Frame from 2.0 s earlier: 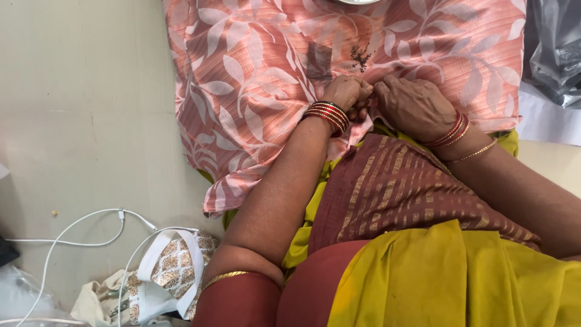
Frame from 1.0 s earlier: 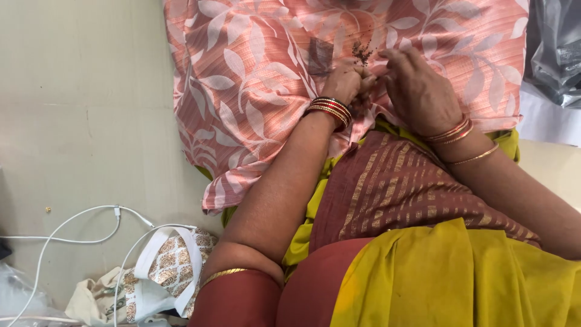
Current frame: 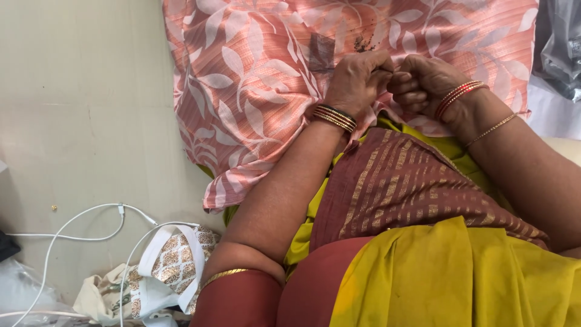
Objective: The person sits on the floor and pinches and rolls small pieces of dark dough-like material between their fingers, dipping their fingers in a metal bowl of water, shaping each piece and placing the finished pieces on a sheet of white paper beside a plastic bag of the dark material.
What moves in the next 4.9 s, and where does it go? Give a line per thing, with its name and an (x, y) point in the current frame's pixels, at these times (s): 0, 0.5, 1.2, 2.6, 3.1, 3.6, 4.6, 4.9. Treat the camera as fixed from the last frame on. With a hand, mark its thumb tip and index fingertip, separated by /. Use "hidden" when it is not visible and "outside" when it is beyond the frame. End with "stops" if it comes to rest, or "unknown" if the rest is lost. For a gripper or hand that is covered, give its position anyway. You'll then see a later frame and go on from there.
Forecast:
small rolled dark piece: (393, 72) (381, 67) (384, 71) (376, 68) hidden hidden (389, 72) (560, 103)
left hand: (389, 71)/(389, 73) (381, 70)/(383, 70) (382, 75)/(377, 74) (376, 70)/(373, 67) (367, 74)/(363, 73) (367, 67)/(367, 68) (377, 69)/(380, 54) (368, 73)/(372, 59)
right hand: (396, 70)/(413, 76) (390, 69)/(391, 47) (394, 66)/(410, 44) (383, 66)/(400, 38) (371, 79)/(374, 62) (371, 74)/(368, 83) (401, 68)/(402, 84) (570, 103)/(573, 127)

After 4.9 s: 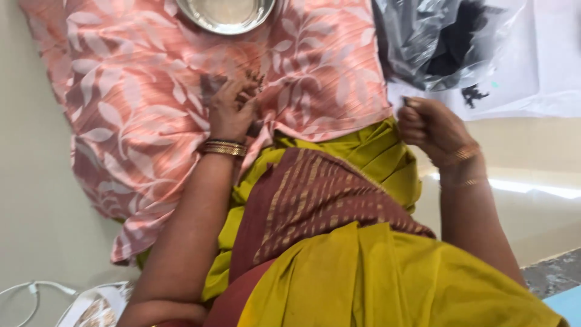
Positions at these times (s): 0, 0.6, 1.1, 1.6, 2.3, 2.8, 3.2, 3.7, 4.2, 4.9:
small dark translucent square packet: (212, 88) (212, 88) (212, 88) (212, 88) (212, 88) (212, 88) (212, 88) (212, 88) (206, 79) (190, 64)
small rolled dark piece: (405, 100) (464, 102) hidden hidden hidden hidden hidden hidden hidden hidden
stack of dark sheet pieces: (254, 129) (242, 134) (225, 116) (221, 108) (227, 122) (276, 63) (246, 126) (370, 57) (452, 9) hidden
left hand: (257, 99)/(255, 86) (242, 121)/(240, 114) (242, 137)/(245, 132) (244, 151)/(242, 156) (252, 157)/(242, 160) (245, 162)/(251, 155) (247, 157)/(245, 161) (228, 109)/(210, 81) (212, 93)/(191, 71) (194, 67)/(189, 56)
right hand: (412, 99)/(419, 118) (469, 99)/(469, 107) (359, 88)/(355, 89) (229, 116)/(218, 85) (234, 129)/(217, 102) (265, 78)/(254, 73) (248, 133)/(237, 117) (364, 75)/(355, 54) (443, 36)/(467, 1) (268, 129)/(261, 123)

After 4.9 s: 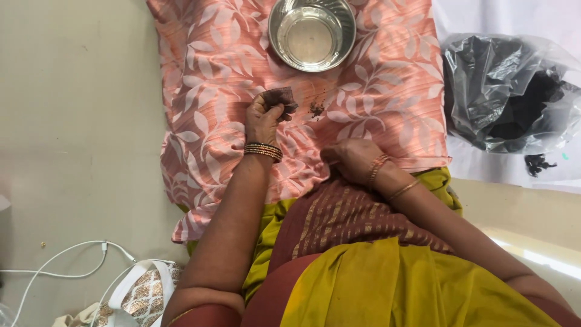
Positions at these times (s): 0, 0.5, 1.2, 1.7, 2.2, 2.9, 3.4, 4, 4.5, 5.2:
small dark translucent square packet: (281, 100) (281, 101) (282, 101) (285, 105) (291, 111) (294, 112) (298, 110) stops
left hand: (282, 103)/(281, 94) (282, 99)/(280, 92) (283, 97)/(282, 94) (287, 99)/(285, 95) (293, 105)/(294, 102) (296, 106)/(296, 102) stops
right hand: (334, 166)/(327, 159) (334, 174)/(324, 159) (315, 113)/(310, 92) (322, 111)/(313, 106) (336, 108)/(326, 100) (342, 101)/(332, 101) (335, 92)/(325, 85) (325, 109)/(319, 105) (332, 101)/(325, 97) (332, 103)/(327, 99)

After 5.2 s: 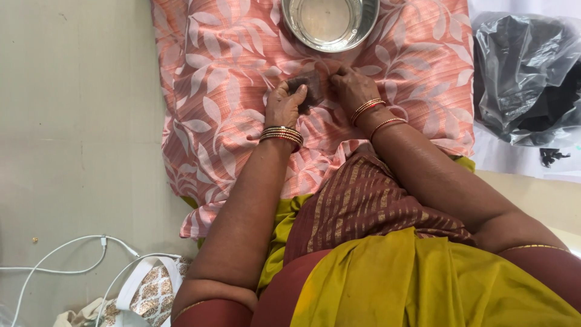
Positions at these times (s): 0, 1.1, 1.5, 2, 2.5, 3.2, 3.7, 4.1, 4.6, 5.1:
small dark translucent square packet: (306, 89) (308, 103) (308, 106) (300, 102) (302, 104) (302, 104) (303, 104) (305, 104) stops
left hand: (305, 84)/(306, 82) (304, 108)/(311, 96) (305, 109)/(312, 95) (296, 107)/(301, 91) (298, 108)/(304, 92) (299, 109)/(304, 92) (300, 108)/(304, 92) (301, 108)/(306, 92) (301, 109)/(306, 94) (302, 112)/(310, 95)
right hand: (340, 85)/(334, 80) (320, 86)/(321, 83) (322, 87)/(314, 88) (346, 89)/(347, 75) (345, 88)/(337, 75) (346, 83)/(333, 72) (343, 83)/(330, 74) (341, 82)/(334, 80) (336, 83)/(339, 72) (324, 83)/(320, 82)

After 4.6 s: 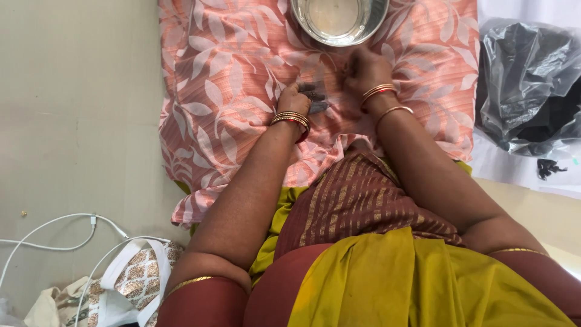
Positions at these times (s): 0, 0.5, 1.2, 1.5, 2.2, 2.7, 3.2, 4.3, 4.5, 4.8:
left hand: (309, 100)/(316, 85) (311, 103)/(320, 86) (310, 103)/(317, 88) (311, 102)/(319, 88) (310, 105)/(318, 89) (311, 103)/(318, 89) (310, 103)/(319, 90) (310, 101)/(320, 88) (304, 104)/(313, 92) (309, 106)/(316, 97)
right hand: (347, 76)/(351, 64) (336, 74)/(333, 72) (348, 68)/(342, 68) (352, 76)/(340, 76) (332, 86)/(332, 79) (348, 81)/(345, 80) (336, 81)/(336, 75) (335, 111)/(326, 86) (330, 109)/(324, 88) (328, 111)/(328, 103)

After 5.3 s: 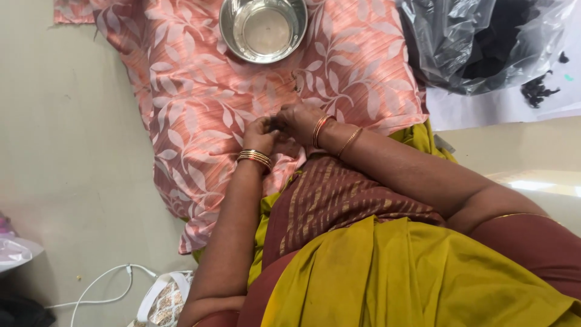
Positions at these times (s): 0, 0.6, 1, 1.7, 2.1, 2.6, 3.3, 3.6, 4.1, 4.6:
small dark translucent square packet: (274, 124) (280, 130) (283, 131) (283, 127) (283, 126) (286, 132) (270, 132) (273, 130) (275, 123) (271, 128)
left hand: (279, 129)/(279, 118) (278, 134)/(285, 124) (281, 135)/(285, 125) (280, 133)/(284, 124) (278, 133)/(282, 123) (282, 139)/(285, 127) (269, 138)/(273, 128) (271, 136)/(274, 127) (273, 128)/(277, 122) (269, 132)/(273, 126)
right hand: (283, 129)/(281, 122) (285, 120)/(285, 114) (305, 84)/(298, 79) (292, 94)/(293, 75) (281, 108)/(280, 103) (288, 112)/(279, 98) (269, 114)/(262, 103) (323, 91)/(309, 85) (422, 183)/(419, 176) (453, 144)/(449, 145)

